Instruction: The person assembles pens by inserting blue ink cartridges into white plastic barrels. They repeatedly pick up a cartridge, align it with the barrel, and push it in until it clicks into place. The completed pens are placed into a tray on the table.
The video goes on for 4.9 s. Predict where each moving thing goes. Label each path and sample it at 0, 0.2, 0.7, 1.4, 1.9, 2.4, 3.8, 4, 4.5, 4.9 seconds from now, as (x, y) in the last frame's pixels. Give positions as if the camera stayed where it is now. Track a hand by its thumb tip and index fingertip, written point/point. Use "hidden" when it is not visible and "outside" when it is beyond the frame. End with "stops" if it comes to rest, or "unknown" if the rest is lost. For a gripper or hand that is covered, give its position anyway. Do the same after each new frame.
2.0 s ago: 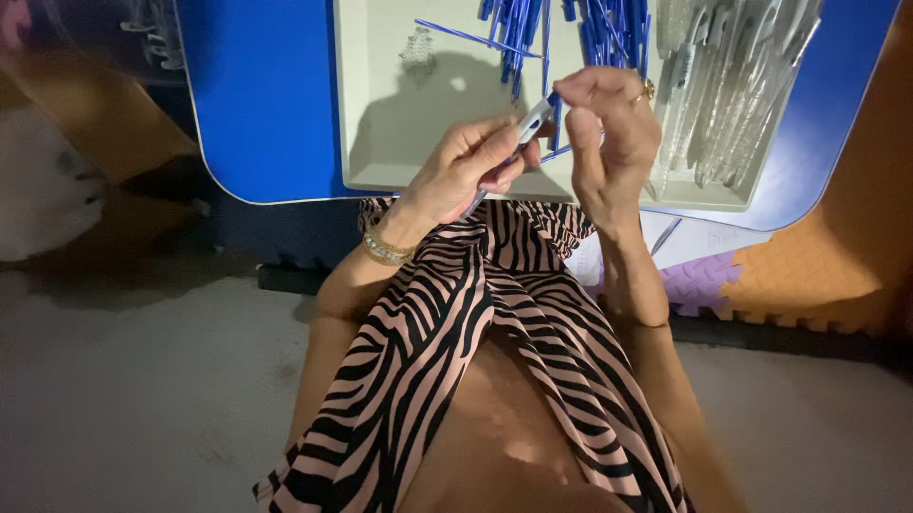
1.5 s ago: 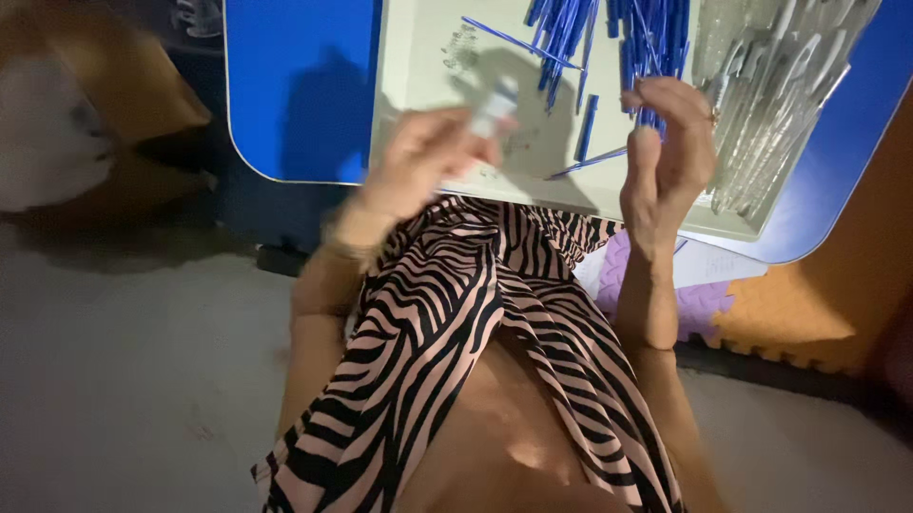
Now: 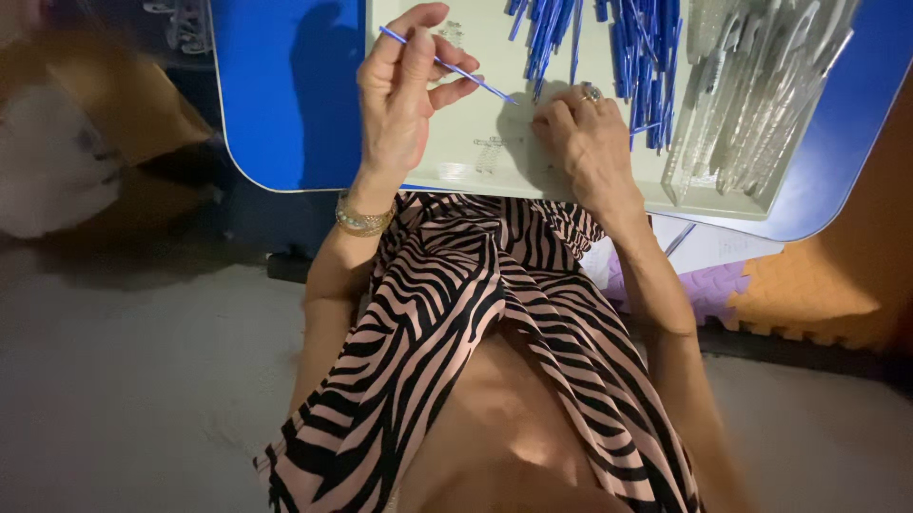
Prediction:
thin blue ink cartridge: (447, 64) (450, 68) (468, 82) (467, 81) (471, 85) (490, 98) (505, 79) (540, 112) hidden hidden
small metal spring: hidden (547, 109) (550, 124) (554, 126) (555, 128) (549, 135) hidden hidden hidden hidden
white and clear pen barrel: hidden hidden hidden hidden hidden hidden (583, 157) (567, 161) (548, 145) (531, 136)
left hand: (428, 41)/(445, 17) (423, 43)/(442, 8) (449, 58)/(466, 23) (442, 59)/(460, 22) (448, 61)/(465, 24) (493, 89)/(516, 59) (529, 81)/(543, 37) (563, 115)/(582, 83) (551, 135)/(569, 99) (549, 126)/(564, 85)
right hand: (546, 127)/(549, 115) (567, 119)/(570, 111) (569, 124)/(572, 122) (574, 127)/(579, 125) (573, 128)/(578, 129) (569, 139)/(569, 139) (583, 164)/(590, 146) (559, 165)/(566, 149) (606, 79)/(624, 64) (624, 90)/(621, 87)

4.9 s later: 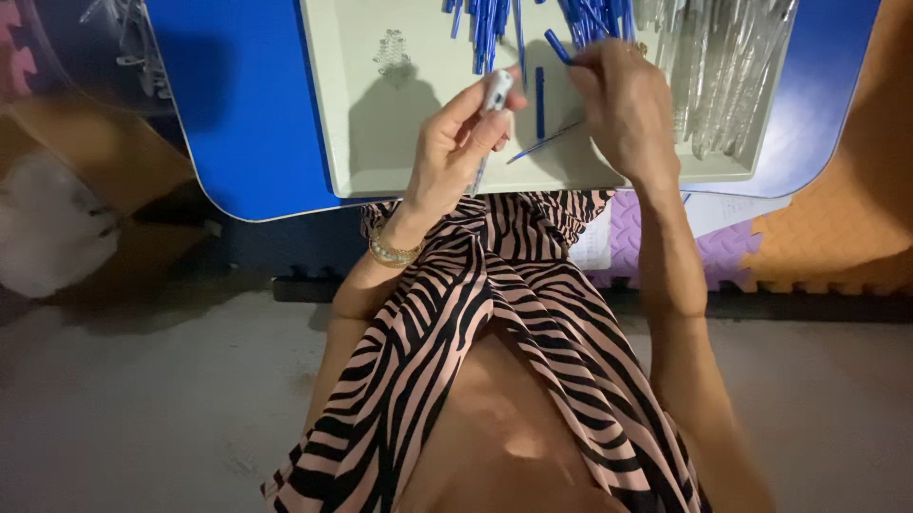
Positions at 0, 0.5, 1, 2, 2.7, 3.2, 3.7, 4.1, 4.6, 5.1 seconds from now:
white and clear pen barrel: (486, 131) (476, 117) (503, 139) (511, 152) (515, 158) (515, 159) (521, 163) (518, 162) (516, 160) (513, 150)
blue pen plunger tube: (568, 58) (520, 133) (595, 70) (566, 91) (570, 102) (569, 102) (582, 106) (584, 103) (562, 119) (545, 114)
left hand: (502, 119)/(511, 75) (510, 101)/(515, 85) (514, 133)/(531, 90) (522, 152)/(536, 103) (526, 159)/(542, 112) (526, 159)/(542, 114) (531, 167)/(545, 119) (527, 162)/(547, 115) (520, 163)/(543, 117) (515, 152)/(540, 117)
right hand: (579, 68)/(577, 65) (529, 153)/(525, 144) (599, 65)/(607, 18) (558, 96)/(565, 65) (573, 86)/(580, 64) (569, 87)/(595, 71) (582, 86)/(617, 74) (592, 79)/(618, 68) (565, 104)/(588, 92) (567, 116)/(548, 114)

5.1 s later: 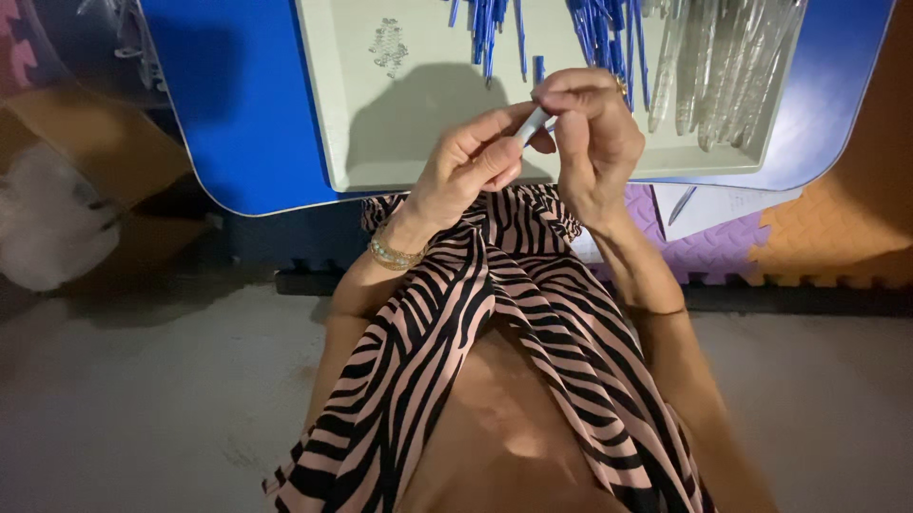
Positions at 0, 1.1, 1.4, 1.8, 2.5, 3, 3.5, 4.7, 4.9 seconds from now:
white and clear pen barrel: (514, 145) (518, 152) (512, 150) (506, 150) (185, 119) hidden hidden hidden hidden
thin blue ink cartridge: (562, 124) (562, 124) (562, 124) (562, 124) (560, 125) (557, 117) (513, 126) (402, 71) (394, 72)
left hand: (516, 147)/(542, 111) (521, 146)/(552, 134) (518, 144)/(549, 121) (505, 150)/(533, 141) (214, 72)/(238, 51) (388, 99)/(390, 100) (481, 133)/(483, 131) (441, 95)/(439, 82) (435, 92)/(433, 79)
right hand: (569, 111)/(549, 109) (561, 105)/(547, 98) (570, 104)/(564, 92) (566, 116)/(553, 103) (567, 124)/(559, 109) (560, 120)/(567, 117) (539, 126)/(564, 94) (494, 122)/(498, 122) (500, 125)/(504, 124)

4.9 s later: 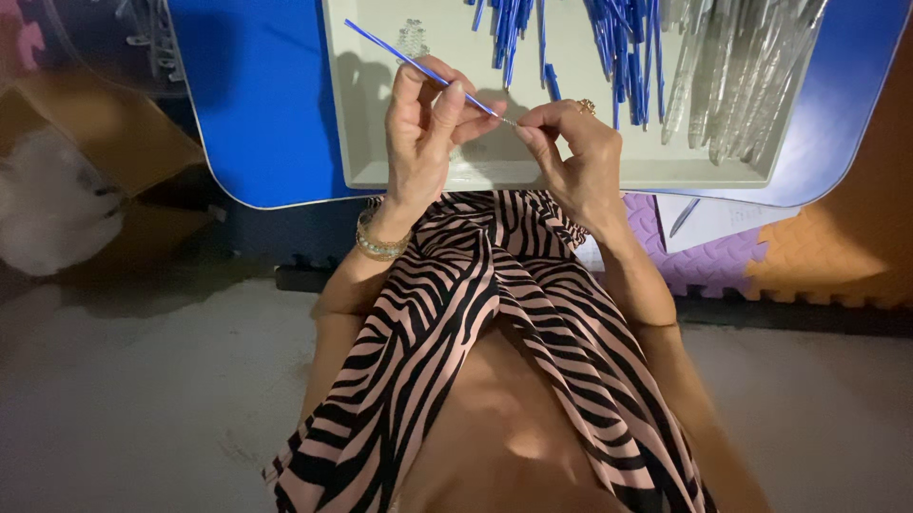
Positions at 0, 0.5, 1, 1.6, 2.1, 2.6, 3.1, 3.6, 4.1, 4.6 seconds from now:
thin blue ink cartridge: (424, 70) (462, 108) (497, 121) (458, 53) (492, 59) hidden hidden hidden hidden hidden
small metal spring: (511, 123) (514, 145) (538, 159) (528, 106) hidden hidden hidden hidden hidden hidden
white and clear pen barrel: hidden hidden hidden (588, 143) (568, 148) (537, 144) (502, 137) (515, 152) (521, 157) (543, 188)
blue pen plunger tube: (553, 86) (553, 86) (553, 86) (553, 86) (553, 86) (553, 86) (575, 100) (594, 126) (611, 110) (623, 136)
left hand: (460, 91)/(459, 78) (499, 131)/(504, 121) (527, 149)/(529, 142) (502, 88)/(502, 87) (525, 100)/(529, 84) (537, 141)/(535, 90) (514, 136)/(525, 88) (533, 151)/(555, 113) (542, 158)/(565, 117) (552, 190)/(584, 148)
right hand: (520, 128)/(524, 127) (516, 154)/(526, 144) (669, 84)/(689, 78) (604, 158)/(606, 139) (571, 165)/(574, 147) (552, 159)/(557, 143) (585, 108)/(585, 101) (602, 126)/(609, 111) (622, 105)/(619, 87) (634, 128)/(638, 105)

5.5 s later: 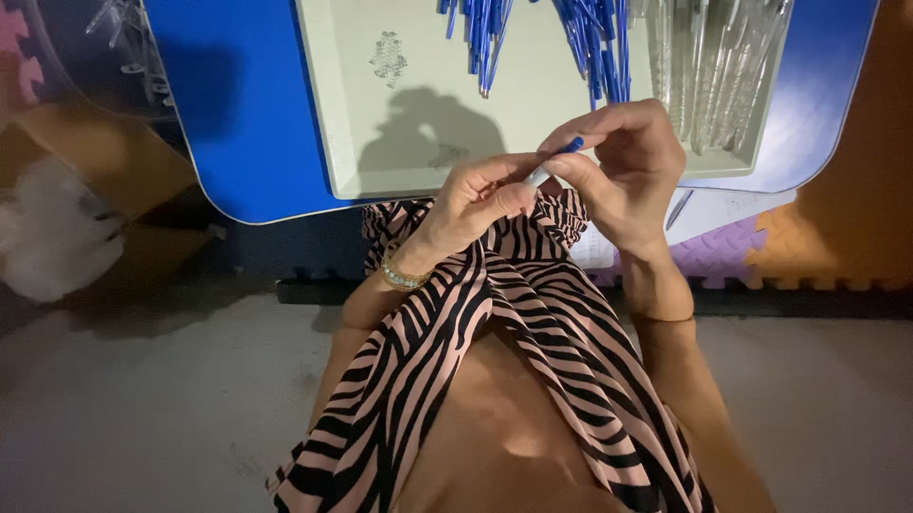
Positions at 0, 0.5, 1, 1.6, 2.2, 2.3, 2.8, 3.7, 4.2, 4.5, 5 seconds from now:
white and clear pen barrel: (518, 195) (512, 192) (520, 194) (518, 187) (524, 189) (522, 190) (516, 189) (513, 187) (492, 194) (443, 178) (156, 117)
blue pen plunger tube: (562, 154) (543, 151) (559, 153) (558, 144) (565, 151) (564, 153) (560, 144) (559, 138) (513, 145) (450, 117) hidden
left hand: (526, 191)/(547, 158) (515, 184)/(543, 158) (533, 199)/(556, 161) (532, 189)/(539, 153) (531, 189)/(556, 159) (530, 188)/(557, 160) (521, 178)/(554, 160) (518, 176)/(548, 153) (498, 182)/(524, 170) (437, 175)/(463, 158) (114, 70)/(123, 68)
right hand: (549, 154)/(577, 132) (557, 161)/(549, 151) (561, 146)/(570, 141) (567, 148)/(573, 135) (567, 145)/(573, 138) (567, 142)/(575, 137) (566, 138)/(553, 133) (566, 136)/(560, 125) (540, 163)/(524, 132) (573, 84)/(576, 58) (595, 0)/outside

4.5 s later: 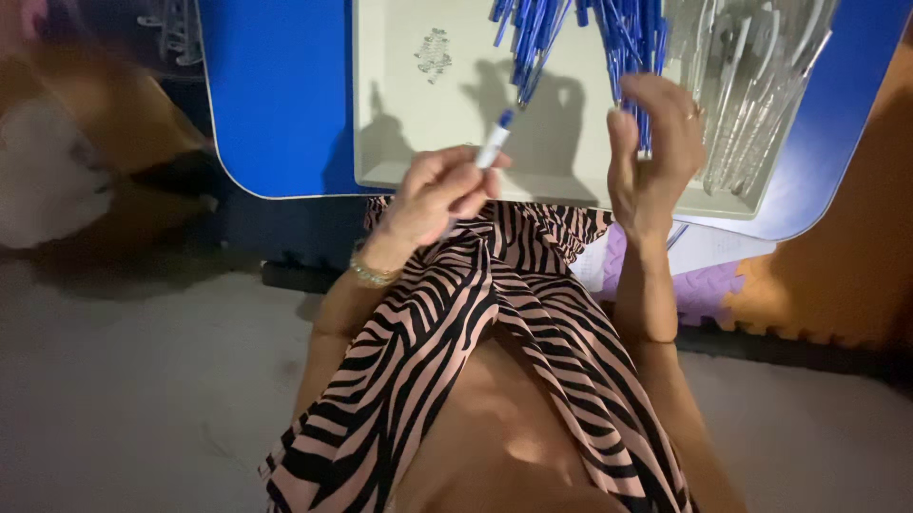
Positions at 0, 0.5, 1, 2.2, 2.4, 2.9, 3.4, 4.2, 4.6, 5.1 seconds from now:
white and clear pen barrel: (474, 178) (179, 74) hidden hidden hidden hidden hidden hidden hidden hidden
thin blue ink cartridge: hidden hidden hidden (436, 100) (438, 98) (442, 100) (489, 114) (478, 120) (479, 120) (438, 85)
small metal spring: hidden hidden hidden hidden hidden hidden (526, 116) (510, 118) (517, 122) (544, 136)
left hand: (469, 174)/(497, 161) (145, 19)/(153, 18) (323, 13)/(337, 8) (417, 87)/(427, 57) (419, 86)/(429, 54) (424, 88)/(433, 55) (511, 132)/(516, 119) (495, 123)/(504, 144) (502, 124)/(509, 135) (440, 78)/(474, 55)
right hand: (618, 107)/(622, 83) (636, 34)/(646, 29) (611, 38)/(623, 38) (549, 138)/(537, 115) (542, 133)/(539, 118) (557, 122)/(558, 112) (543, 123)/(535, 124) (541, 122)/(542, 114) (529, 137)/(533, 105) (557, 133)/(563, 130)

